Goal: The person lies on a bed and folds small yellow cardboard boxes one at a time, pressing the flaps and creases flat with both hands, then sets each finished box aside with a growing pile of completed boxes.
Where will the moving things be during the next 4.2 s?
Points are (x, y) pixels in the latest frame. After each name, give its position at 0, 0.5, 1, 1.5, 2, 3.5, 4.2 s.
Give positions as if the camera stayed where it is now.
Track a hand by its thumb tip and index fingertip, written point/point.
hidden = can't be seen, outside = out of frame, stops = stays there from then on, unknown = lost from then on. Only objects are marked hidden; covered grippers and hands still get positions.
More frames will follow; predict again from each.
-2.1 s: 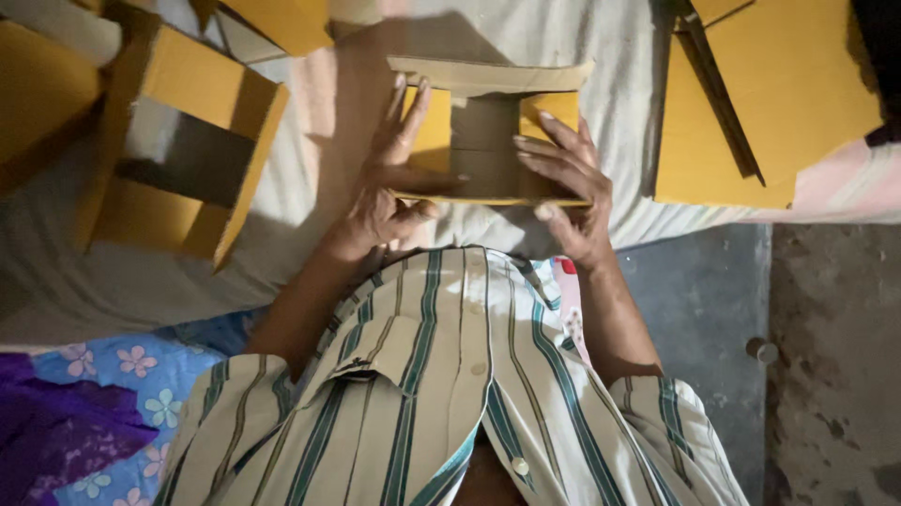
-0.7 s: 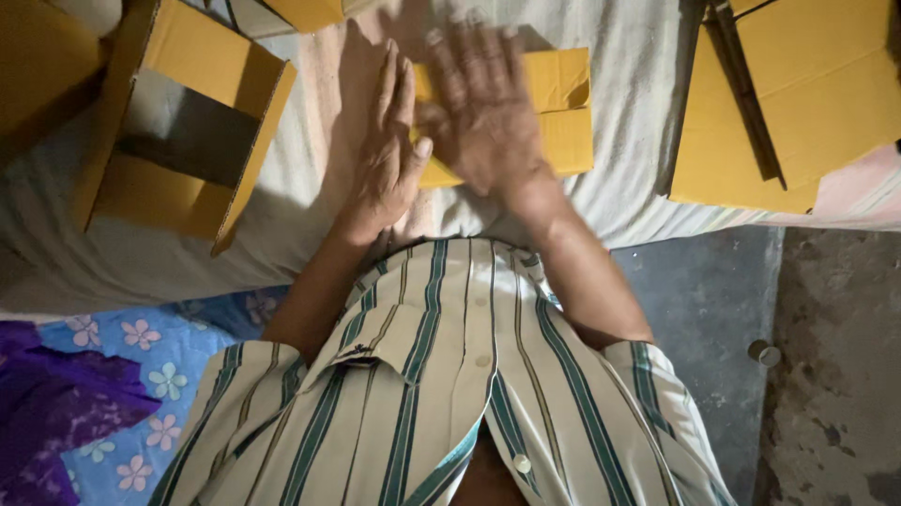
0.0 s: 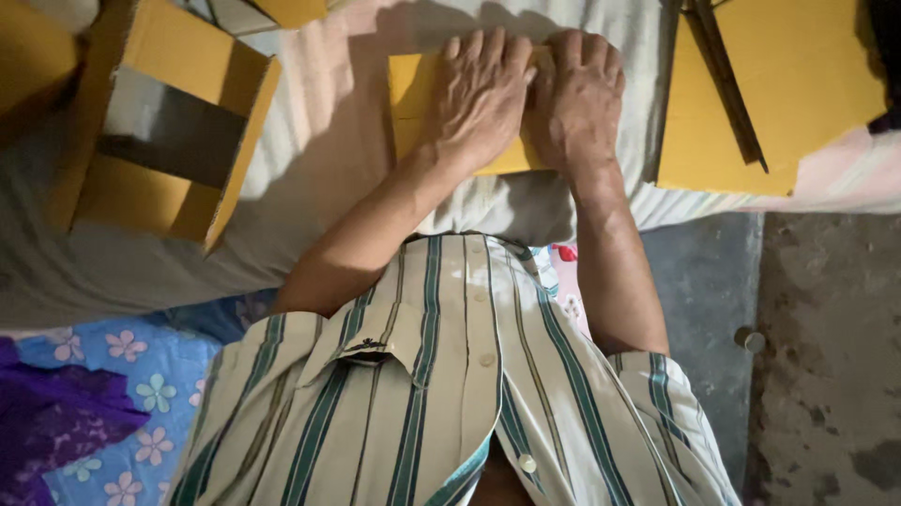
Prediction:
small yellow cardboard box: (486, 112) (490, 114) (490, 114) (505, 110) (482, 116) (485, 99) (477, 102)
left hand: (532, 64)/(524, 44) (521, 51)/(501, 36) (450, 56)/(425, 38) (459, 70)/(448, 54) (482, 112)/(484, 51) (443, 76)/(388, 9) (405, 63)/(376, 3)
right hand: (535, 62)/(554, 29) (546, 54)/(549, 36) (562, 60)/(575, 41) (479, 58)/(494, 55) (486, 94)/(506, 26) (499, 107)/(540, 46) (533, 46)/outside

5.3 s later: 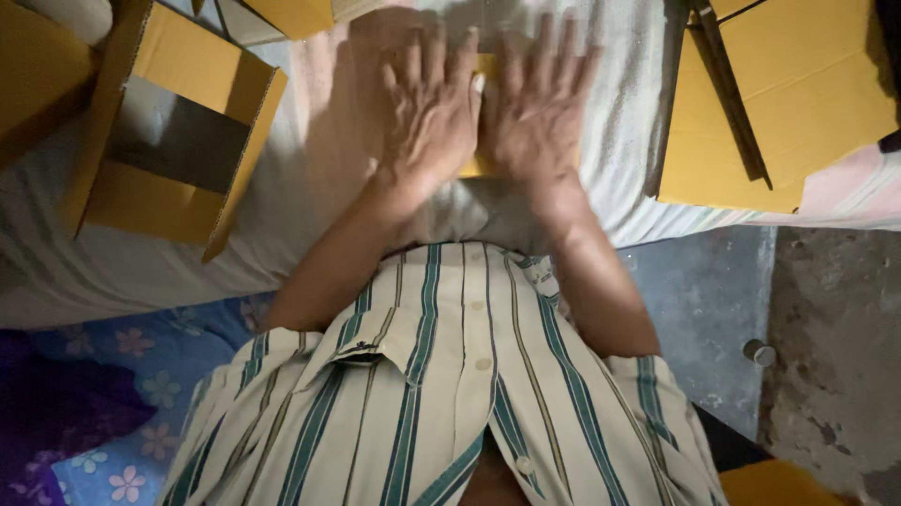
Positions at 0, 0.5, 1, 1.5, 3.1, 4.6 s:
yellow cardboard box: (802, 77) (802, 77) (802, 77) (802, 77) (802, 77) (526, 121)
left hand: (478, 76)/(454, 29) (483, 121)/(463, 51) (413, 116)/(384, 48) (411, 130)/(372, 65) outside (371, 135)/(319, 57)
right hand: (492, 76)/(522, 26) (492, 116)/(531, 49) (546, 126)/(609, 65) (412, 128)/(451, 50) (583, 177)/(620, 111) (578, 113)/(591, 95)

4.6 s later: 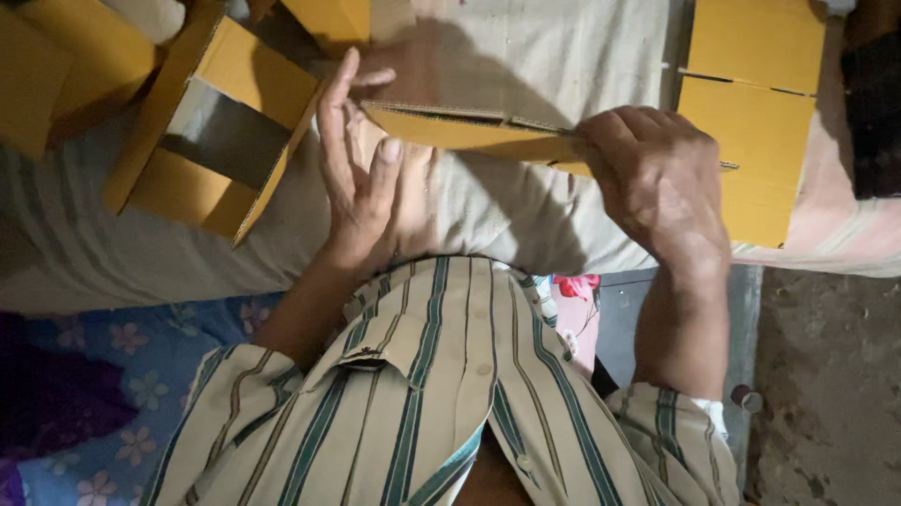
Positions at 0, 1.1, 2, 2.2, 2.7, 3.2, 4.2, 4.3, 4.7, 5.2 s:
yellow cardboard box: (542, 141) (521, 116) (519, 127) (519, 119) (518, 140) (517, 138) (509, 138) (512, 140) stops
left hand: (394, 147)/(352, 74) (431, 173)/(397, 85) (466, 167)/(451, 140) (465, 142)/(414, 61) (472, 155)/(454, 67) (451, 176)/(430, 70) (480, 51)/(460, 58) (485, 59)/(470, 62) (491, 73)/(482, 64) (498, 161)/(505, 86)
right hand: (586, 141)/(598, 126) (646, 98)/(650, 41) (605, 95)/(605, 83) (638, 143)/(656, 82) (603, 156)/(632, 101) (444, 146)/(479, 76) (568, 93)/(580, 94) (557, 94)/(571, 91) (559, 91)/(569, 91) (507, 174)/(559, 94)

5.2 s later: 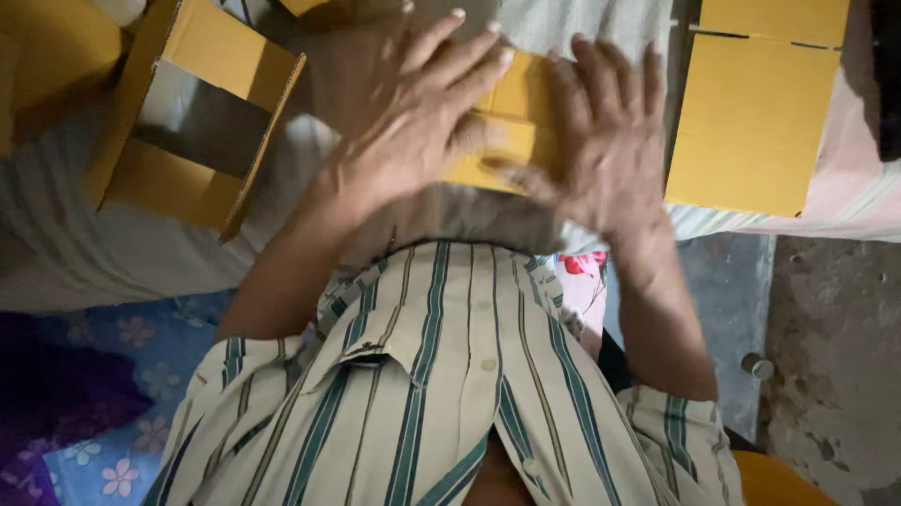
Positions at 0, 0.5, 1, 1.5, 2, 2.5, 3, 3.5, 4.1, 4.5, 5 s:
left hand: (496, 137)/(501, 56) (453, 198)/(452, 110) (459, 186)/(445, 123) (451, 95)/(438, 19) (453, 96)/(454, 32) (465, 102)/(446, 39) (440, 107)/(432, 41) (527, 157)/(498, 46) (508, 190)/(464, 46) (505, 205)/(470, 61) (525, 162)/(502, 40)
right hand: (506, 151)/(559, 62) (517, 176)/(561, 138) (531, 197)/(573, 168) (576, 117)/(591, 52) (518, 116)/(494, 58) (558, 111)/(577, 76) (470, 106)/(506, 32) (480, 136)/(512, 54) (534, 137)/(577, 70) (519, 134)/(566, 62) (532, 116)/(570, 43)

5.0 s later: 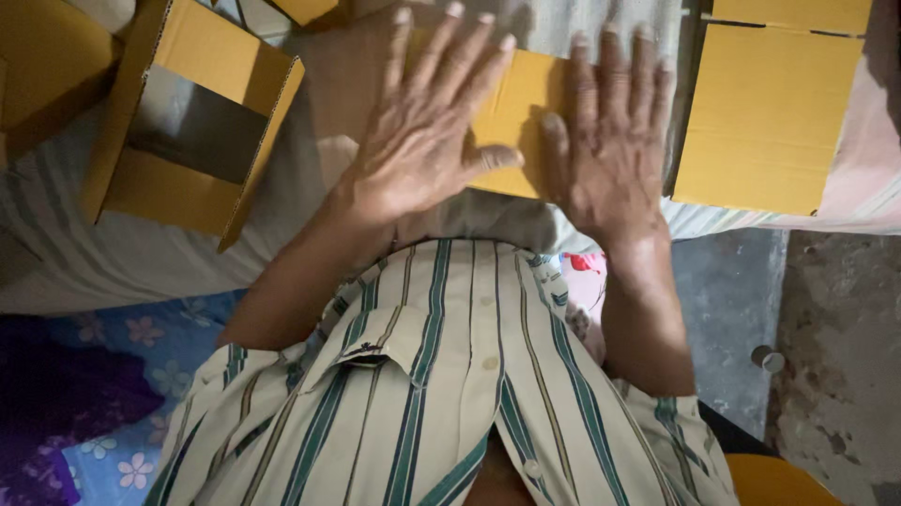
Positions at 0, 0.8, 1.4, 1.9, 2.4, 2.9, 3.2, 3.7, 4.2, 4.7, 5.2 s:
yellow cardboard box: (515, 121) (507, 132) (507, 109) (513, 117) (518, 103) (504, 108) (503, 109) (506, 104) (510, 111) (509, 105) (506, 102)
left hand: (527, 161)/(503, 34) (451, 111)/(434, 65) (445, 208)/(384, 78) (450, 127)/(441, 99) (470, 116)/(446, 39) (419, 159)/(378, 80) (450, 153)/(425, 55) (503, 16)/(490, 4) (516, 35)/(498, 33) (494, 157)/(493, 71) (457, 177)/(461, 72)
right hand: (535, 112)/(574, 35) (578, 121)/(586, 112) (526, 223)/(557, 141) (561, 152)/(604, 109) (577, 93)/(630, 39) (388, 112)/(405, 17) (464, 69)/(507, 0) (481, 46)/(495, 16) (528, 51)/(541, 47) (484, 156)/(530, 67) (499, 159)/(552, 61)

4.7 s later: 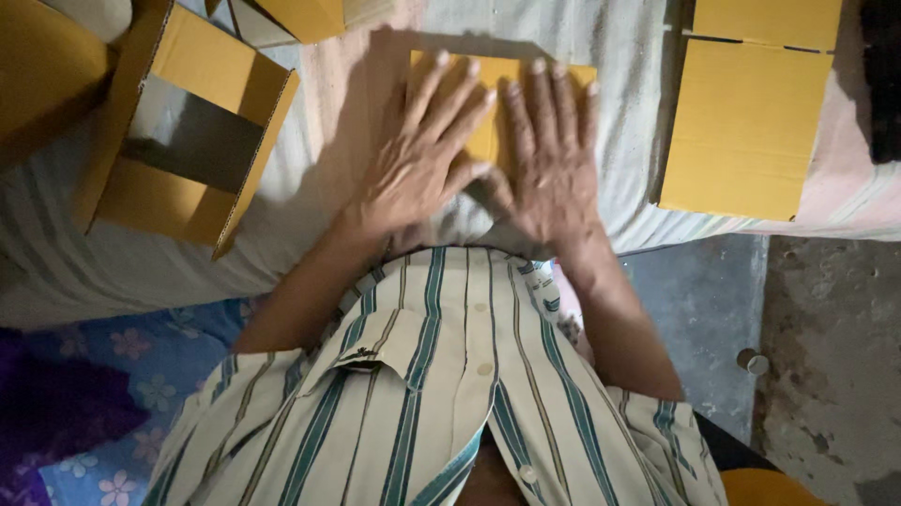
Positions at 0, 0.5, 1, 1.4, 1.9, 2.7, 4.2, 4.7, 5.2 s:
left hand: (486, 165)/(484, 82) (449, 186)/(453, 83) (488, 162)/(459, 59) (488, 35)/(466, 26) (497, 63)/(470, 53) (452, 47)/(419, 5) (475, 78)/(480, 19) (458, 183)/(463, 92) (451, 91)/(414, 35)
right hand: (476, 165)/(521, 78) (490, 168)/(541, 73) (502, 150)/(530, 60) (492, 59)/(509, 44) (501, 61)/(538, 47) (557, 63)/(599, 14) (520, 59)/(543, 40) (491, 165)/(515, 72) (559, 125)/(604, 69)

